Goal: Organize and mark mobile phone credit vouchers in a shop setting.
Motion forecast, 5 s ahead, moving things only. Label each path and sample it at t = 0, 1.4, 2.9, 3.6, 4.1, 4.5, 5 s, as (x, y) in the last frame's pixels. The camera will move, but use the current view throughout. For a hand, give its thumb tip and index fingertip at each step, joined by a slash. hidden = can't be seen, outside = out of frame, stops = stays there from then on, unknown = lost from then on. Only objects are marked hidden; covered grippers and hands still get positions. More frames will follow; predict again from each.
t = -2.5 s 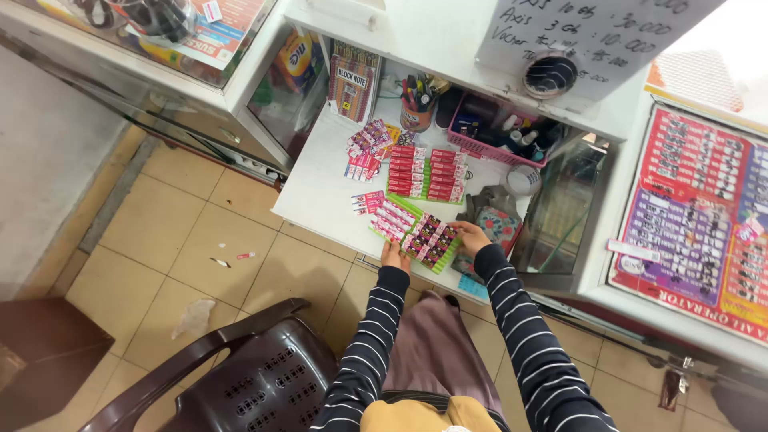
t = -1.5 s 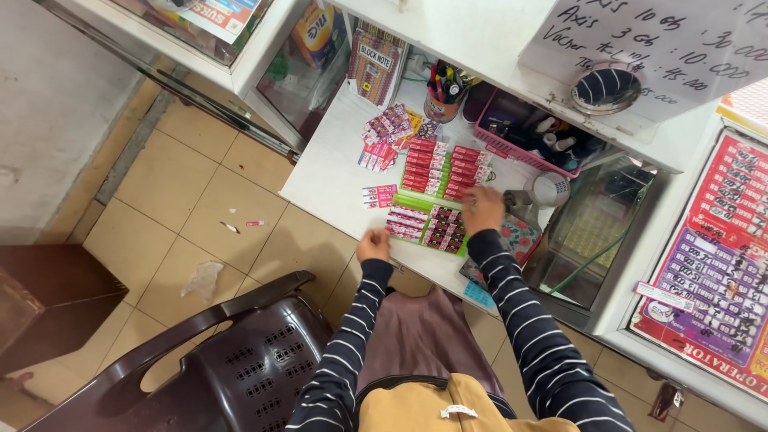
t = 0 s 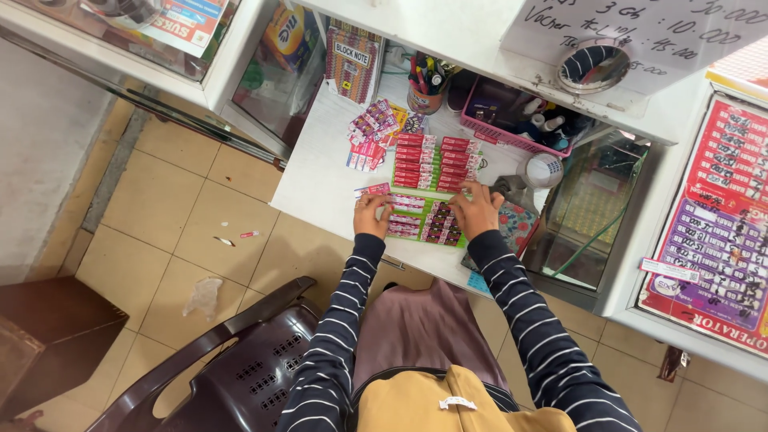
green holder of pink and purple vouchers: (424, 221) (429, 220) (431, 230) (414, 233) stops
left hand: (386, 205)/(385, 196) (409, 228)/(412, 224) (378, 212)/(381, 205) (402, 261)/(399, 241) (463, 331)/(457, 307) (542, 367)/(533, 343) (619, 343)/(606, 315)
right hand: (453, 209)/(453, 205) (452, 236)/(452, 231) (485, 212)/(493, 213) (464, 259)/(466, 250) (489, 323)/(486, 308) (563, 364)/(566, 346) (633, 344)/(636, 340)

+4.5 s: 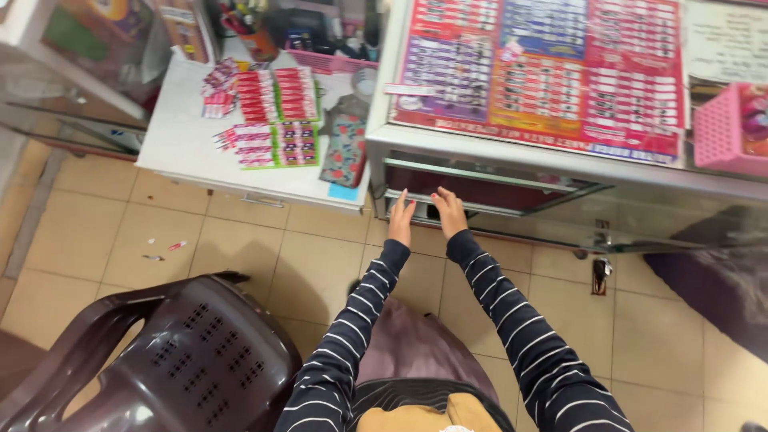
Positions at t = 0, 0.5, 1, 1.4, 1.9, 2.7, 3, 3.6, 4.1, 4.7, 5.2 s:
green holder of yellow vouchers: hidden hidden hidden hidden (483, 175) (400, 226) (350, 190) (216, 95) (170, 88) (150, 76) (134, 54)
left hand: (411, 204)/(405, 191) (483, 173)/(473, 158) (495, 151)/(494, 151) (491, 147)/(488, 151) (455, 190)/(453, 189) (362, 227)/(366, 214) (345, 207)/(348, 193) (252, 139)/(241, 135) (209, 128)/(203, 128) (207, 123)/(212, 125) (186, 92)/(190, 92)
right hand: (433, 199)/(438, 189) (499, 174)/(506, 174) (512, 164)/(519, 160) (508, 166)/(515, 160) (487, 188)/(493, 185) (428, 232)/(418, 217) (388, 189)/(376, 180) (296, 92)/(289, 87) (247, 88)/(234, 84) (224, 75)/(215, 69) (225, 82)/(214, 58)

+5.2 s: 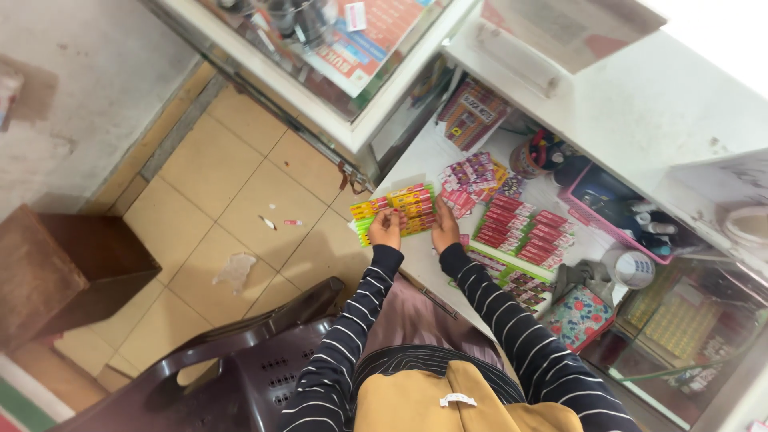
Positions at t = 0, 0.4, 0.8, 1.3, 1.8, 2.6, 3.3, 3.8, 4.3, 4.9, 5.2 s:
yellow and pink voucher cards: (498, 175) (491, 169) (485, 163) (477, 156) (449, 158) (447, 165) (441, 177) (441, 176) (442, 171) (442, 172) (435, 170)
left hand: (396, 211)/(398, 210) (441, 188)/(445, 177) (464, 181)/(461, 157) (469, 175)/(469, 145) (444, 153)/(440, 154) (448, 163)/(441, 151) (445, 172)/(447, 157) (444, 174)/(435, 160) (449, 176)/(441, 152) (448, 176)/(442, 153) (439, 172)/(437, 150)
right hand: (437, 220)/(440, 194) (476, 183)/(481, 167) (488, 177)/(494, 163) (492, 158)/(488, 149) (476, 182)/(484, 164) (484, 162)/(487, 150) (486, 163)/(489, 159) (477, 174)/(476, 162) (477, 178)/(486, 170) (476, 167)/(483, 166) (499, 145)/(501, 137)

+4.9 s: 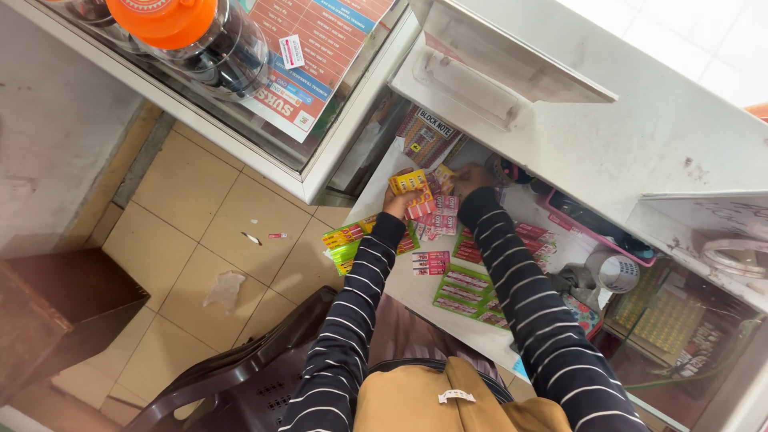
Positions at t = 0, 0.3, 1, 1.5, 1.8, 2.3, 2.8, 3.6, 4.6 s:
yellow and pink voucher cards: (413, 192) (406, 188) (436, 205) (440, 200) (439, 200) (439, 192) (428, 195) (406, 209) (410, 245)
yellow and pink voucher sheet: (443, 179) (448, 177) hidden hidden hidden hidden (464, 196) (452, 196) (434, 206)
left hand: (419, 194)/(412, 169) (412, 188)/(408, 165) (430, 202)/(430, 192) (438, 203)/(439, 189) (436, 200)/(436, 186) (437, 191)/(423, 175) (439, 193)/(423, 175) (394, 200)/(400, 193) (408, 254)/(400, 240)
right hand: (449, 180)/(456, 177) (468, 161)/(468, 153) (454, 182)/(457, 170) (454, 176)/(456, 173) (456, 165)/(461, 161) (457, 212)/(467, 195) (466, 198)/(475, 192) (469, 183)/(485, 170) (433, 239)/(432, 232)

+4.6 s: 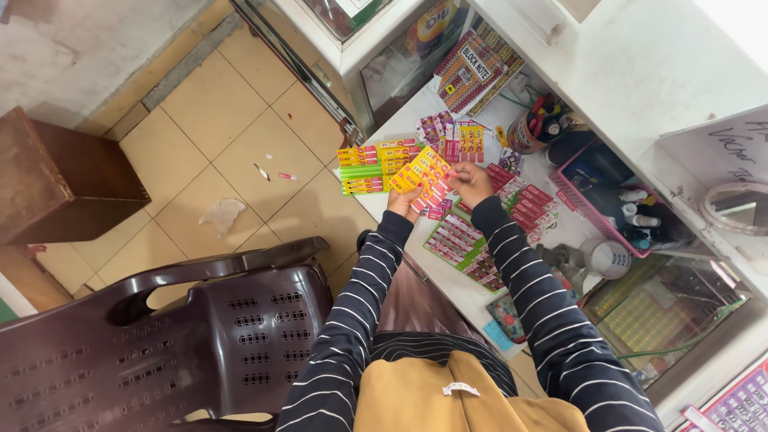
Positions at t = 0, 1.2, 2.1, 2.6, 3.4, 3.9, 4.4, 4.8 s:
yellow and pink voucher cards: (424, 179) (336, 146) (394, 168) (404, 152) (484, 133) (504, 148) (501, 165) (486, 161)
left hand: (420, 187)/(415, 173) (339, 144)/(349, 130) (398, 162)/(409, 152) (404, 146)/(416, 145) (458, 133)/(463, 133) (474, 167)/(484, 159) (470, 148)/(478, 148) (474, 160)/(483, 151)
right hand: (448, 179)/(449, 172) (408, 154)/(405, 145) (441, 171)/(454, 163) (472, 154)/(473, 147) (468, 163)/(479, 141) (489, 170)/(498, 150) (517, 174)/(523, 155) (495, 172)/(514, 158)

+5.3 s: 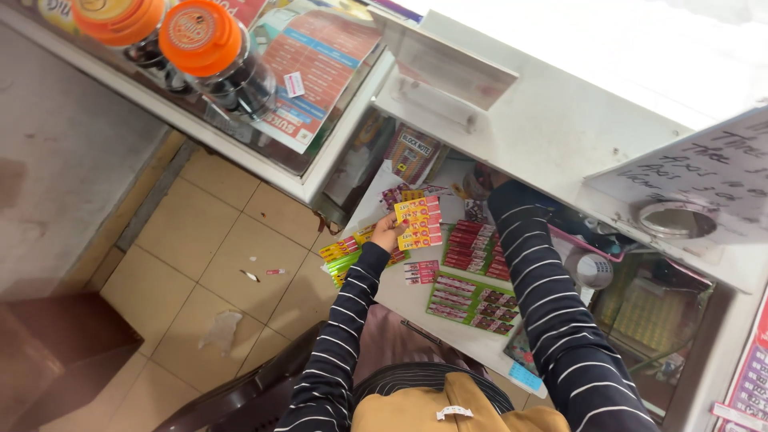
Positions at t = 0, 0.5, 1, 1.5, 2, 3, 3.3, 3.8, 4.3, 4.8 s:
yellow and pink voucher cards: (419, 222) (419, 221) (440, 269) (446, 276) (434, 287) (433, 252) stops
white permanent marker: hidden hidden (443, 220) (448, 212) (492, 203) (473, 262) (464, 264) (466, 261) (462, 267) (465, 274)
left hand: (407, 223)/(412, 212) (408, 221)/(414, 216) (430, 259)/(436, 254) (433, 264)/(442, 262) (423, 278)/(428, 277) (420, 246)/(432, 237) (420, 249)/(432, 235) (419, 248)/(431, 237) (415, 246)/(427, 241) (412, 244)/(425, 237)
right hand: (489, 162)/(500, 143) (522, 187)/(535, 181) (467, 202)/(464, 201) (423, 219)/(433, 231) (504, 186)/(496, 200) (458, 241)/(458, 235) (443, 247)/(444, 242) (444, 248)/(445, 244) (441, 253)/(440, 248) (442, 259)/(441, 257)

